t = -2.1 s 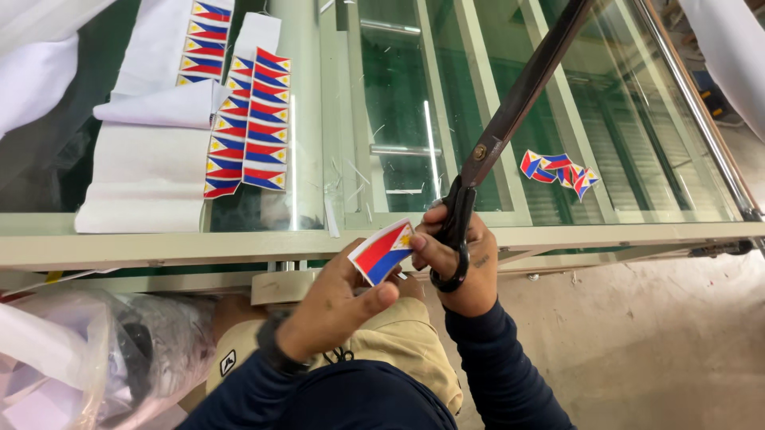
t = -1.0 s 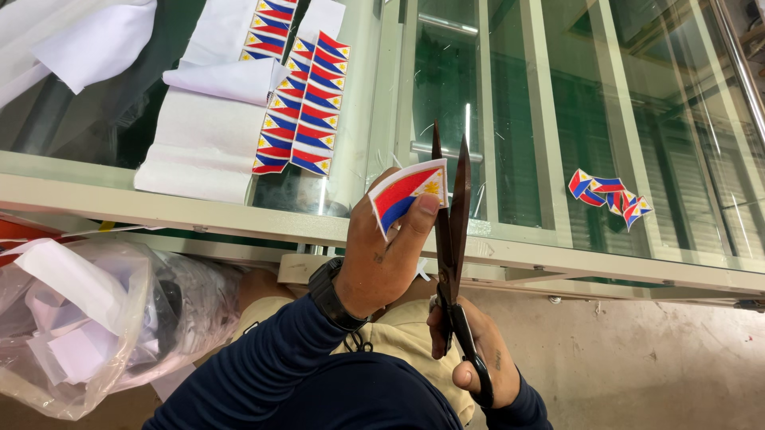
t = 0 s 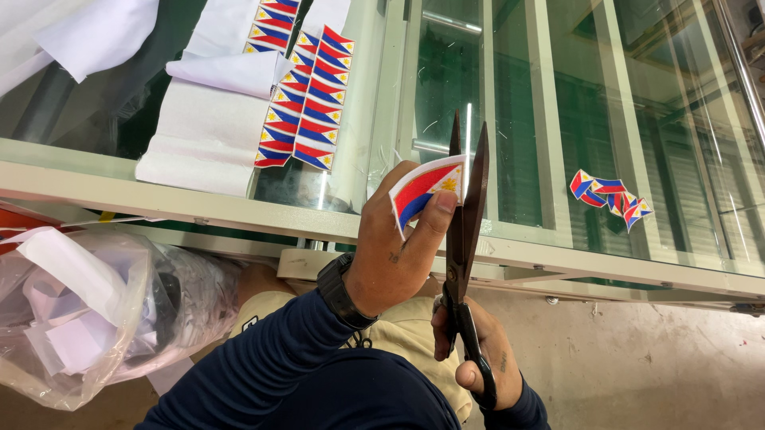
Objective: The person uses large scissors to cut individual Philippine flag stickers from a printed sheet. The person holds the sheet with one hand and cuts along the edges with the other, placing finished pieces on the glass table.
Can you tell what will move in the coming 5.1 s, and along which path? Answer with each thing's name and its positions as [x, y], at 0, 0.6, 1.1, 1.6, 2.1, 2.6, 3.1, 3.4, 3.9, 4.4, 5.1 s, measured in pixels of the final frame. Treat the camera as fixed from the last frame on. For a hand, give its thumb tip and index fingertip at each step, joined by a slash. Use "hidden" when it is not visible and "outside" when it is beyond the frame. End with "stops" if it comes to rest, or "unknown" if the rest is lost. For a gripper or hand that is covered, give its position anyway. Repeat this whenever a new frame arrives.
large black scissors: [457, 277] [462, 280] [463, 278] [467, 271] [518, 189] [455, 283] [457, 280] stops
single Philippine flag sticker: [427, 189] [435, 192] [436, 191] [429, 189] [439, 242] [423, 180] [440, 190] stops
left hand: [450, 196]/[453, 186] [457, 197]/[462, 182] [459, 199]/[466, 180] [450, 198]/[455, 179] [450, 259]/[455, 267] [423, 199]/[427, 200] [440, 212]/[440, 201] [442, 211]/[444, 199] [447, 210]/[443, 209] [443, 193]/[446, 208] [445, 191]/[446, 208]
right hand: [468, 371]/[437, 323] [463, 369]/[446, 332] [460, 367]/[450, 336] [461, 357]/[452, 325] [449, 271]/[468, 255] [479, 369]/[437, 320] [473, 371]/[442, 324] [473, 370]/[445, 325] [472, 373]/[456, 335] [474, 378]/[456, 339] [461, 373]/[459, 342]

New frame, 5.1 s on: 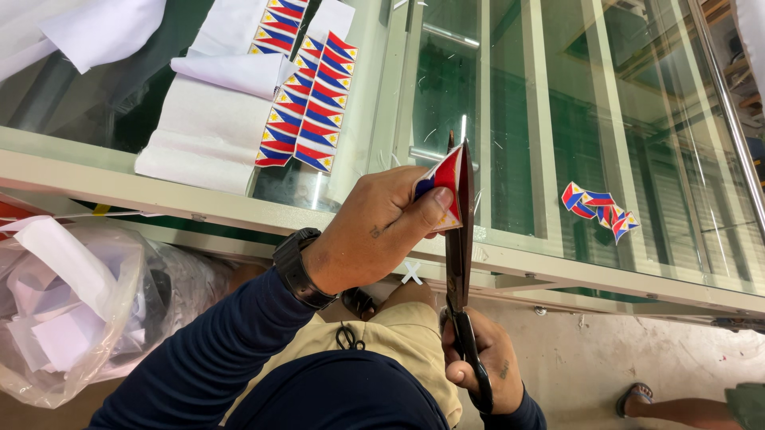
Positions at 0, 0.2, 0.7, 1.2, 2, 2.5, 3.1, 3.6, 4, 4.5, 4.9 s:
large black scissors: [458, 284] [456, 283] [454, 280] [456, 279] [457, 280] [459, 278] [458, 280] [458, 281] [549, 202] [563, 165] [466, 258]
single Philippine flag sticker: [441, 189] [439, 189] [445, 208] [449, 216] [449, 219] [450, 231] [451, 233] [448, 234] [433, 250] [436, 235] [421, 183]
left hand: [447, 193]/[446, 210] [445, 188]/[441, 209] [451, 197]/[434, 218] [455, 202]/[433, 222] [453, 196]/[442, 225] [458, 207]/[444, 234] [461, 209]/[445, 236] [460, 209]/[443, 240] [457, 243]/[443, 254] [446, 282]/[445, 242] [437, 183]/[444, 182]
right hand: [454, 374]/[452, 345] [449, 372]/[451, 345] [467, 381]/[437, 328] [461, 378]/[441, 334] [454, 375]/[445, 338] [464, 374]/[439, 327] [455, 370]/[440, 333] [455, 372]/[441, 335] [479, 294]/[492, 264] [461, 237]/[481, 226] [479, 353]/[443, 307]

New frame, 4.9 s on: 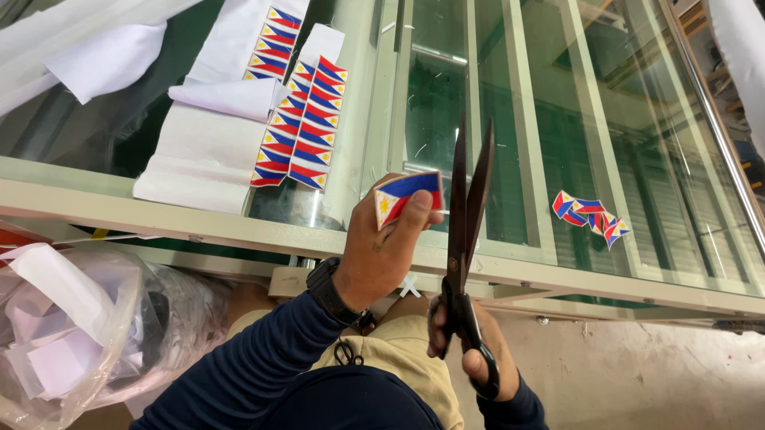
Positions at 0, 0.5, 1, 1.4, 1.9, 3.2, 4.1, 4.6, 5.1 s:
large black scissors: [458, 269] [450, 280] [452, 282] [451, 281] [452, 281] [700, 204] [577, 303] [521, 300] [501, 310]
single Philippine flag sticker: [409, 197] [429, 195] [435, 198] [436, 198] [439, 199] [624, 200] hidden hidden hidden
trimmed strip of flag stickers: [318, 123] [318, 123] [318, 123] [318, 123] [318, 123] [318, 123] [323, 121] [345, 142] [344, 146]
white sheet printed with flags: [221, 104] [221, 104] [221, 104] [221, 104] [221, 104] [221, 104] [221, 104] [221, 104] [226, 83]
left hand: [424, 197]/[432, 196] [448, 193]/[447, 192] [449, 198]/[451, 192] [449, 198]/[453, 188] [450, 197]/[454, 188] [372, 223]/[375, 233] [322, 171]/[300, 156] [317, 169]/[304, 161] [254, 107]/[248, 57]
right hand: [473, 362]/[438, 318] [462, 373]/[428, 324] [458, 372]/[432, 333] [454, 370]/[437, 338] [450, 370]/[440, 341] [638, 211]/[655, 211] [534, 326]/[519, 312] [479, 306]/[457, 302] [463, 318]/[443, 313]

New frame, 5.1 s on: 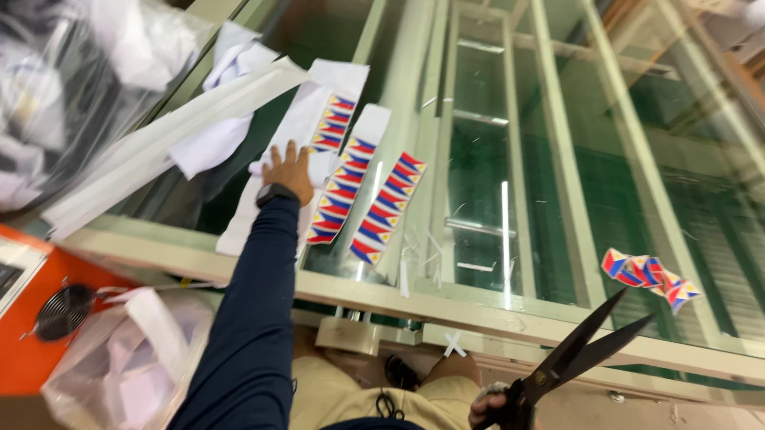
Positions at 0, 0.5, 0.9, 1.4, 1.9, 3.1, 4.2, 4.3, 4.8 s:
large black scissors: [547, 375] [506, 359] [494, 375] [508, 351] [520, 355] [473, 379] [421, 392] [421, 389] [406, 361]
trimmed strip of flag stickers: [388, 208] [388, 208] [388, 208] [388, 208] [388, 208] [386, 209] [395, 270] [396, 268] [409, 274]
white sheet printed with flags: [293, 159] [300, 160] [298, 160] [267, 230] stops
left hand: [314, 176]/[311, 138] [295, 209]/[298, 166] [299, 211]/[298, 192] [399, 325]/[390, 323] [417, 326]/[403, 322] [354, 247]/[360, 251] [345, 321]/[356, 326] [351, 324]/[360, 325] [366, 322]/[375, 323]
right hand: [506, 381]/[485, 374] [473, 402]/[478, 391] [458, 417]/[475, 406] [476, 395]/[485, 385] [488, 402]/[497, 393] [444, 422]/[458, 411] outside outside [435, 416]/[426, 413]

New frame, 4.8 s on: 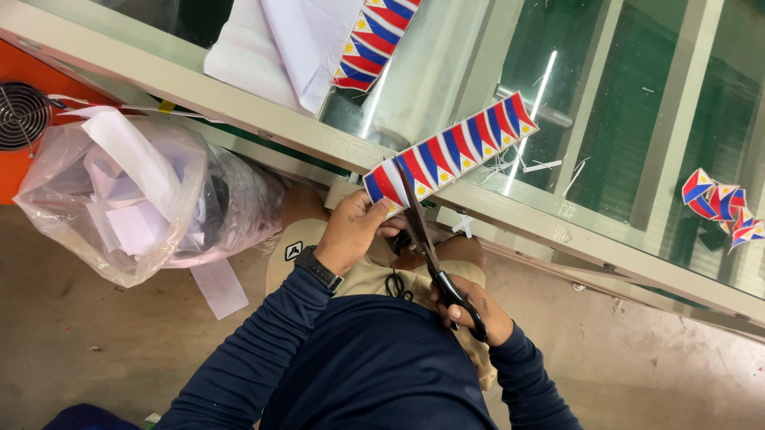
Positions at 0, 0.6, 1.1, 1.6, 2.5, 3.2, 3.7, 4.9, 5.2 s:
large black scissors: [427, 248] [427, 246] [434, 243] [437, 245] [436, 239] stops
trimmed strip of flag stickers: [451, 153] [453, 152] [466, 150] [466, 153] stops
left hand: [388, 200]/[397, 202] [388, 198]/[398, 194] [400, 194]/[407, 194] [402, 194]/[409, 194] [410, 195]/[417, 191] stops
right hand: [452, 311]/[435, 298] [453, 310]/[432, 298] [456, 308]/[437, 296] [462, 308]/[441, 299] [457, 301]/[437, 293] [454, 298]/[444, 297] [455, 299]/[446, 298] [453, 289]/[446, 294] [451, 289]/[450, 297]

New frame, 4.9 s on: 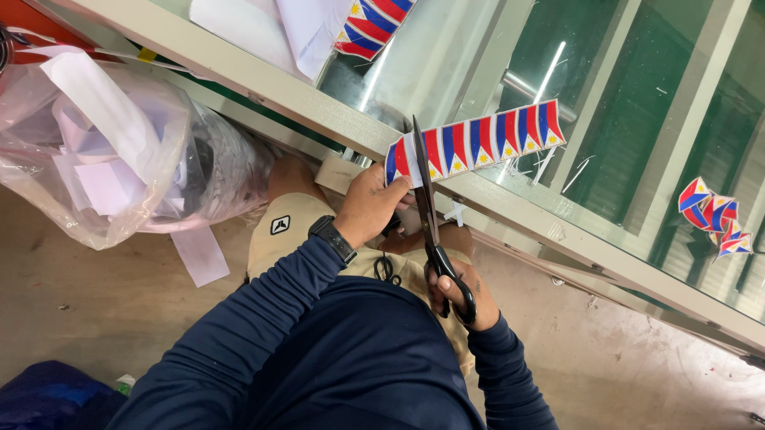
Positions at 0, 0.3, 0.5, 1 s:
right hand: [442, 278]/[433, 282] [440, 278]/[437, 285] [445, 279]/[435, 281] [455, 258]/[428, 264]

